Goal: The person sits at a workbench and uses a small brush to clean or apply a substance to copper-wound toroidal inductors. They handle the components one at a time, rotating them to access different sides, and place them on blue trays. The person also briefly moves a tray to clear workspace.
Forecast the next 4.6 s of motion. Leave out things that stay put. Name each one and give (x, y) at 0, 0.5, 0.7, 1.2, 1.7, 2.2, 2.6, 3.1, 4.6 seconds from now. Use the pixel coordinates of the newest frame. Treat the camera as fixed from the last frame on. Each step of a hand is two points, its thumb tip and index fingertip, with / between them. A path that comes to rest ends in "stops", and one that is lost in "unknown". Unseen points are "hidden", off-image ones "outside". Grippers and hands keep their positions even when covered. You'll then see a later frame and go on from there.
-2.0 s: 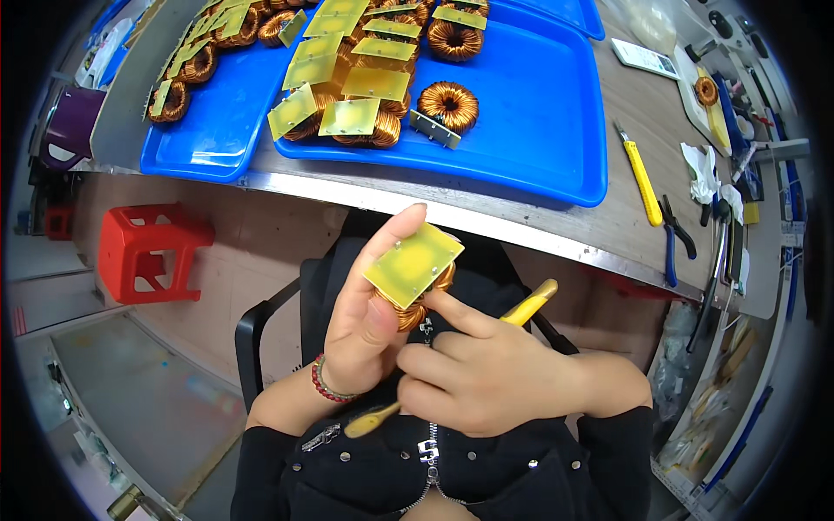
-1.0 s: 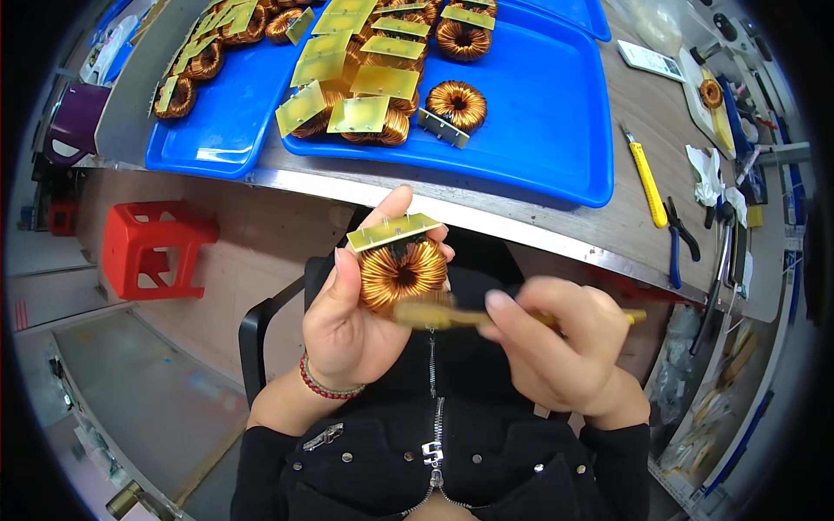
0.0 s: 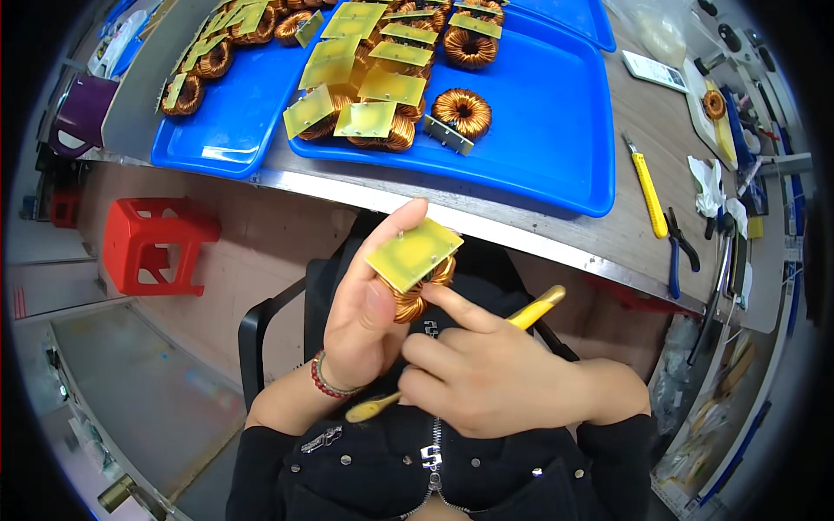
small yellow-handled brush: (459, 353) (430, 362) (437, 393) (482, 336) (506, 304) (558, 258) (518, 280) (580, 246) (551, 250)
copper toroidal inductor with yellow board: (417, 270) (391, 264) (378, 259) (381, 262) (410, 276) (406, 287) (412, 278) (420, 278) (403, 282)
left hand: (373, 289)/(411, 203) (353, 293)/(390, 196) (354, 294)/(371, 197) (315, 235)/(386, 190) (371, 250)/(409, 207) (367, 254)/(408, 217) (367, 262)/(436, 217) (375, 247)/(433, 212) (350, 245)/(408, 198)
right hand: (430, 392)/(437, 387) (402, 397)/(417, 391) (409, 438)/(430, 420) (463, 352)/(473, 329) (490, 306)/(508, 305) (539, 259)/(551, 256) (499, 285)/(511, 276) (566, 237)/(569, 232) (533, 256)/(545, 247)

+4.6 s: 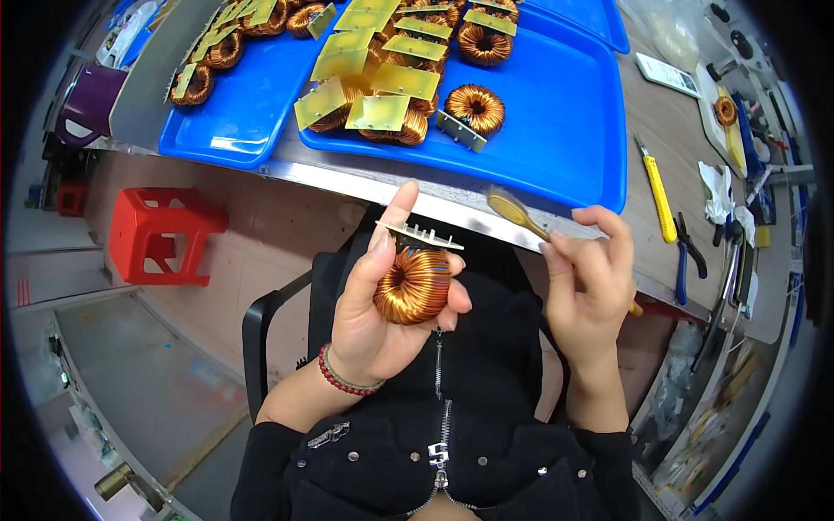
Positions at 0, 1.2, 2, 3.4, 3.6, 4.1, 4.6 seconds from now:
small yellow-handled brush: (563, 250) (527, 234) (510, 150) (525, 95) (528, 80) (547, 204) (505, 340)
copper toroidal inductor with yellow board: (413, 277) (404, 280) (455, 214) (492, 86) (480, 78) (472, 72) (472, 72)
copper toroidal inductor with yellow board: (472, 115) (472, 115) (474, 111) (485, 40) stops
copper toroidal inductor with yellow board: hidden hidden hidden (307, 51) (251, 56) (386, 295) (438, 319)
left hand: (360, 237)/(420, 192) (431, 308)/(372, 266) (423, 234)/(460, 192) (310, 70)/(314, 32) (262, 62)/(255, 30) (401, 352)/(359, 220) (391, 321)/(411, 221)
right hand: (544, 256)/(557, 247) (526, 265)/(500, 199) (476, 152)/(482, 121) (485, 113)/(518, 95) (493, 110)/(530, 87) (524, 201)/(557, 216) (437, 382)/(464, 260)

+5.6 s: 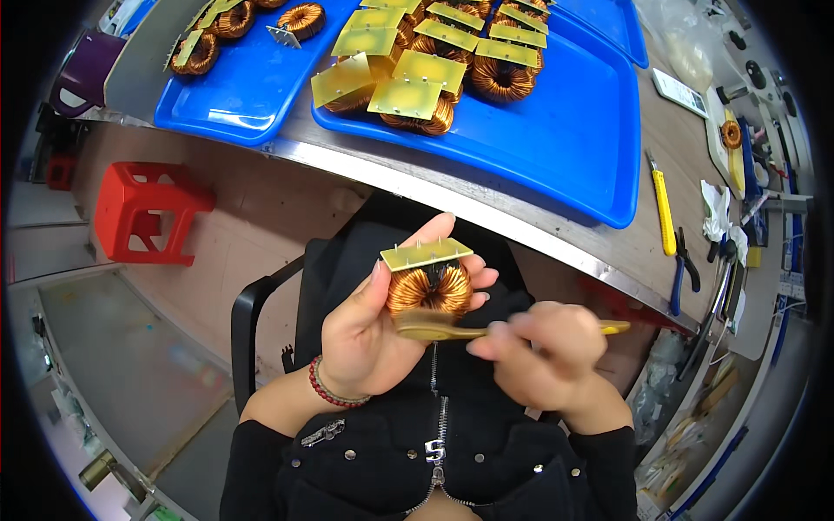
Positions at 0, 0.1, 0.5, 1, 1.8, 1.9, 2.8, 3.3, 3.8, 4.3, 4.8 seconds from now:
small yellow-handled brush: (511, 330) (568, 273) (525, 324) (494, 326) (539, 322) (527, 312) (550, 282) (551, 328) (472, 376) (422, 386) (572, 233)
copper toroidal inductor with yellow board: (429, 285) (420, 287) (426, 278) (441, 281) (430, 287) (429, 291) (427, 284) (429, 275) (425, 259) (426, 257) (421, 262)
left hand: (371, 253)/(441, 221) (366, 257)/(436, 220) (365, 244)/(433, 208) (382, 251)/(450, 209) (387, 242)/(426, 223) (388, 245)/(427, 230) (371, 245)/(440, 208) (369, 253)/(428, 194) (365, 230)/(434, 187) (368, 268)/(423, 193) (363, 229)/(427, 189)
right hand: (506, 318)/(517, 322) (547, 257)/(563, 264) (504, 329)/(520, 326) (471, 332)/(478, 325) (523, 320)/(540, 314) (512, 309)/(523, 306) (531, 277)/(540, 274) (534, 331)/(543, 317) (446, 403)/(459, 394) (386, 434)/(405, 421) (570, 219)/(574, 216)

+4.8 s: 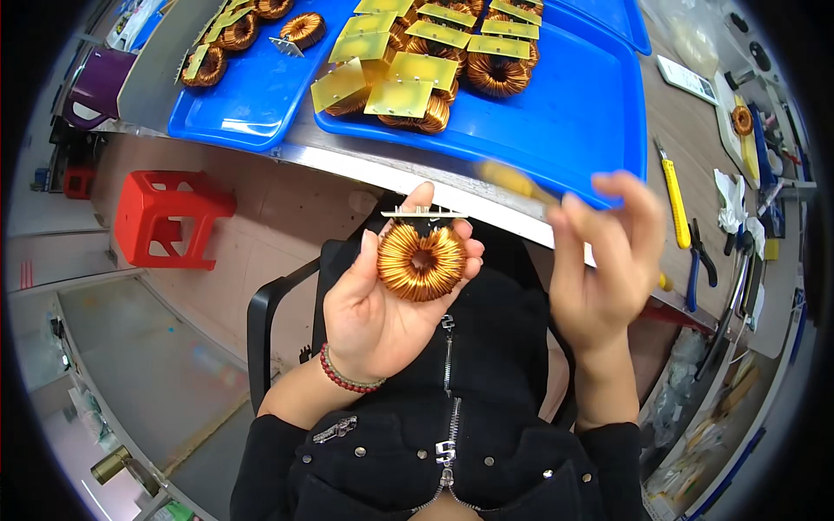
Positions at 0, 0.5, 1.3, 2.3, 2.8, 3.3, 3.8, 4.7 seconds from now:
small yellow-handled brush: (573, 221) (532, 270) (523, 260) (564, 296) (596, 202) (539, 134) (548, 127) (559, 276)
copper toroidal inductor with yellow board: (422, 255) (428, 258) (448, 269) (454, 263) (518, 147) (491, 94) stops
copper toroidal inductor with yellow board: (300, 33) (300, 33) (300, 33) (300, 33) (300, 33) (290, 36) (281, 39) (458, 272)
left hand: (364, 224)/(427, 184) (383, 221)/(433, 185) (388, 238)/(477, 241) (464, 280)/(421, 252) (482, 172)/(528, 104) (336, 20)/outside (286, 10)/(295, 6) (432, 295)/(438, 238)
right hand: (572, 208)/(574, 203) (521, 270)/(530, 266) (432, 349)/(473, 206) (557, 304)/(569, 232) (548, 187)/(580, 125) (504, 122)/(530, 83) (498, 127)/(543, 86) (461, 294)/(472, 234)

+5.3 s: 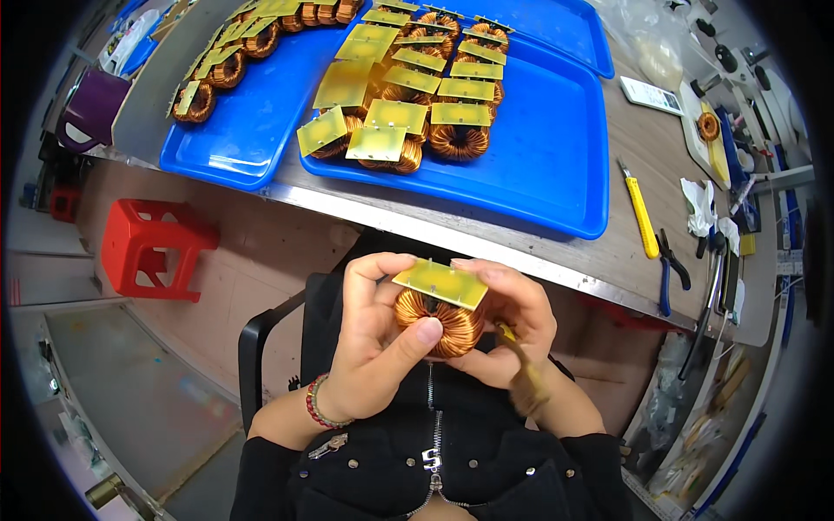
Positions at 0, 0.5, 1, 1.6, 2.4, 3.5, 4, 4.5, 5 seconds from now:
small yellow-handled brush: (519, 361) (499, 342) (474, 343) (573, 260) (562, 251) (518, 321) (518, 323) (513, 373) (525, 373)
copper toroidal inductor with yellow board: (440, 311) (435, 306) (413, 292) (417, 301) (421, 302) (430, 299) (428, 293) (457, 316) (468, 311)
left hand: (441, 338)/(407, 252) (385, 293)/(420, 227) (384, 261)/(430, 232) (356, 275)/(424, 227) (378, 265)/(425, 234) (378, 251)/(452, 233) (372, 254)/(437, 225) (403, 264)/(471, 250) (444, 332)/(439, 244)
right hand: (438, 355)/(473, 278) (438, 347)/(475, 242) (452, 339)/(492, 261) (557, 249)/(565, 249) (544, 250)/(560, 248) (492, 325)/(507, 322) (506, 314)/(515, 310) (441, 362)/(478, 277) (447, 349)/(493, 279)

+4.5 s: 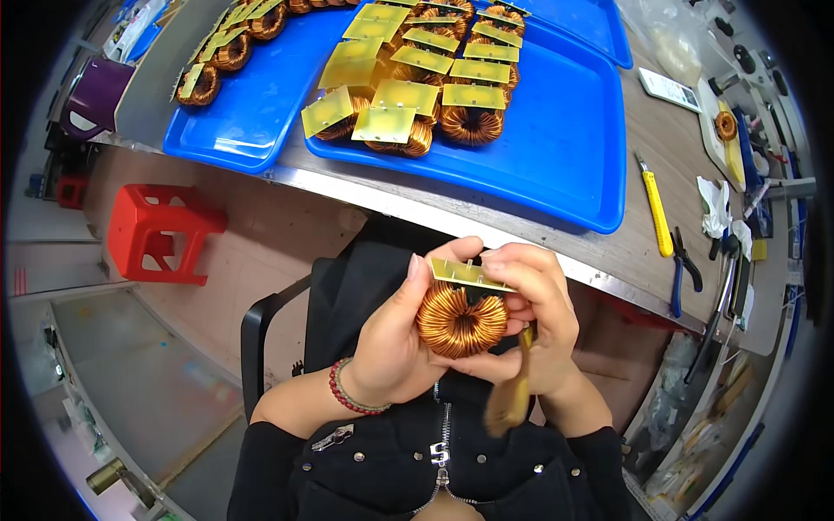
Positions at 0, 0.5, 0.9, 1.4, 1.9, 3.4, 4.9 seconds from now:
small yellow-handled brush: (519, 371) (531, 372) (512, 391) (520, 390) (509, 341) (557, 265) (589, 268)
copper toroidal inductor with yellow board: (463, 310) (475, 305) (471, 311) (476, 309) (453, 304) (420, 273) (443, 302)
left hand: (408, 253)/(479, 240) (448, 326)/(446, 232) (429, 314)/(444, 230) (440, 314)/(451, 235) (394, 249)/(484, 248) (375, 245)/(426, 217) (390, 259)/(460, 229)
right hand: (445, 356)/(487, 269) (451, 343)/(502, 272) (446, 338)/(497, 286) (453, 334)/(507, 281) (436, 348)/(485, 246) (511, 263)/(528, 263) (575, 273)/(593, 264)

